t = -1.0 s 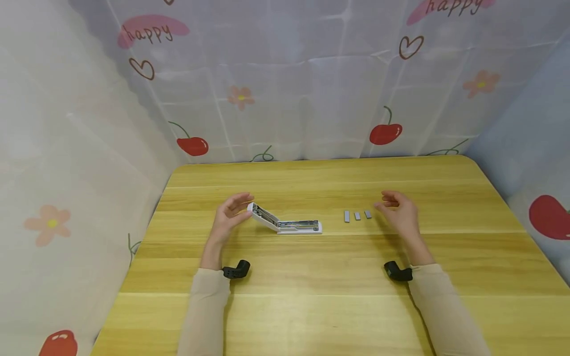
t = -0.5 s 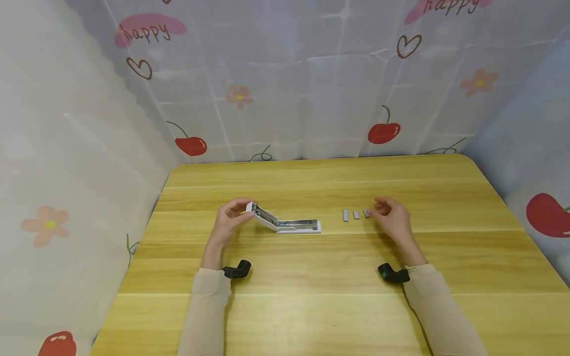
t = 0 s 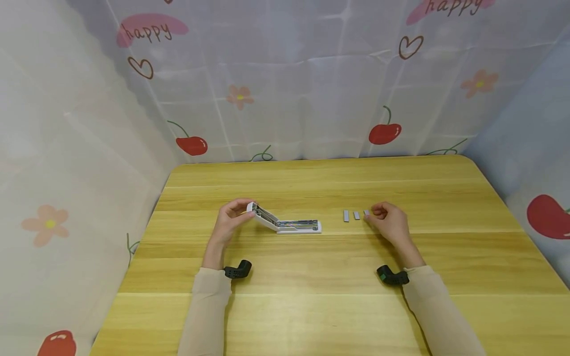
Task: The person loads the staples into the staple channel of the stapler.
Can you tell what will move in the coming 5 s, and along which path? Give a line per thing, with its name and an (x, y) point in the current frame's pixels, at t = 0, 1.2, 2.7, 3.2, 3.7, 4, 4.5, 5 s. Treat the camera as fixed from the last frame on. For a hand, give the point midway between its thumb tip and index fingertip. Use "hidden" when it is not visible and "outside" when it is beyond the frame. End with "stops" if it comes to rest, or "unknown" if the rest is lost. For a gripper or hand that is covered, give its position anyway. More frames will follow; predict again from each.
short staple strip: (367, 214) (366, 213) (365, 209) (354, 206) (335, 205) (327, 207) (314, 210) (304, 215)
right hand: (372, 212) (373, 215) (371, 211) (359, 207) (340, 207) (332, 208) (319, 212) (308, 216)

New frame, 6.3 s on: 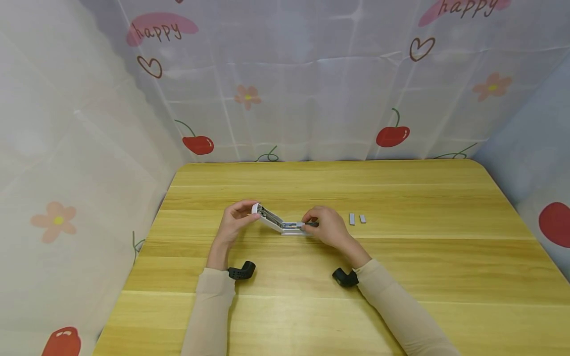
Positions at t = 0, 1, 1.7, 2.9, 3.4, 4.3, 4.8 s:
right hand: (304, 225) (302, 226) (328, 218) (365, 219) (367, 219) (368, 215) (368, 210)

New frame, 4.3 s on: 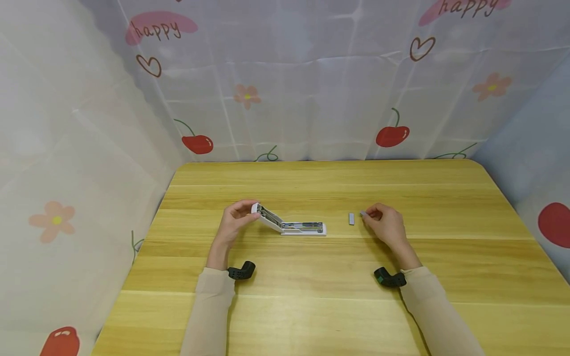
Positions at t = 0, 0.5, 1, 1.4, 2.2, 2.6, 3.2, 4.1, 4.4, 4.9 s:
short staple strip: (362, 214) (363, 210) (358, 208) (350, 209) (322, 213) (310, 219) (307, 224) stops
right hand: (368, 215) (367, 210) (363, 209) (356, 209) (326, 214) (314, 220) (311, 225) stops

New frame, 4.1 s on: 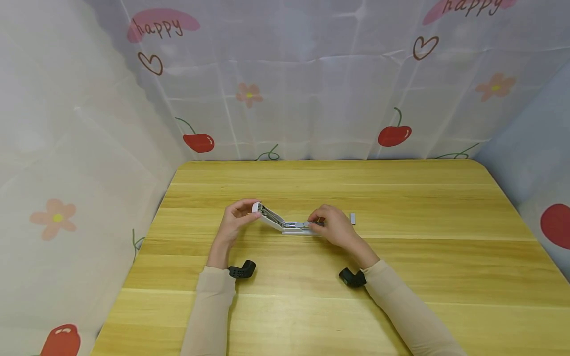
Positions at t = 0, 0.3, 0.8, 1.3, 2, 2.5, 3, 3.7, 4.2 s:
right hand: (310, 225) (311, 223) (310, 224) (311, 227) (312, 224) (312, 226) (312, 226) (310, 226) (335, 214)

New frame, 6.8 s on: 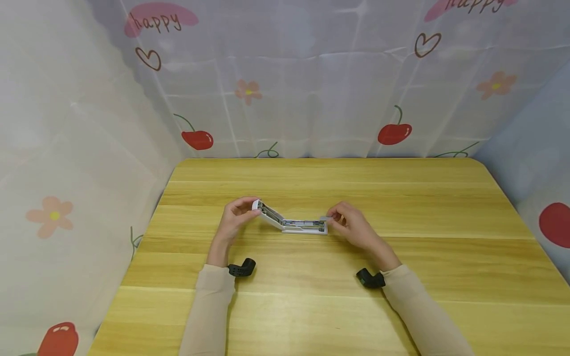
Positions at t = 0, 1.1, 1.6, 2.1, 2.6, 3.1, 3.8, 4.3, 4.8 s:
long staple strip: (326, 219) (320, 222) (318, 222) (316, 222) (313, 222) (315, 222) hidden hidden hidden
left hand: (263, 206) (263, 206) (262, 206) (262, 206) (262, 206) (262, 206) (263, 206) (264, 205) (281, 204)
right hand: (330, 220) (325, 223) (323, 224) (320, 224) (318, 225) (321, 224) (326, 229) stops

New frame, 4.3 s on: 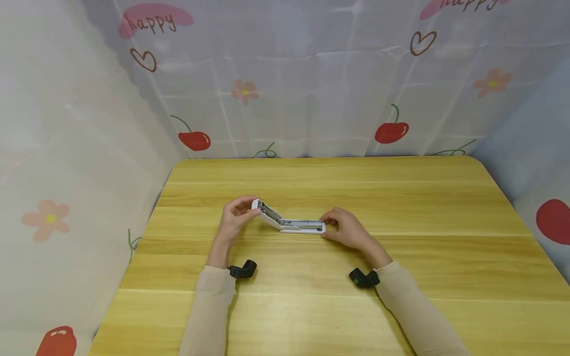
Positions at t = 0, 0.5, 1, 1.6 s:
white stapler: (288, 223) (292, 221) (302, 220) (308, 221)
left hand: (262, 205) (279, 204) (311, 208) (326, 219)

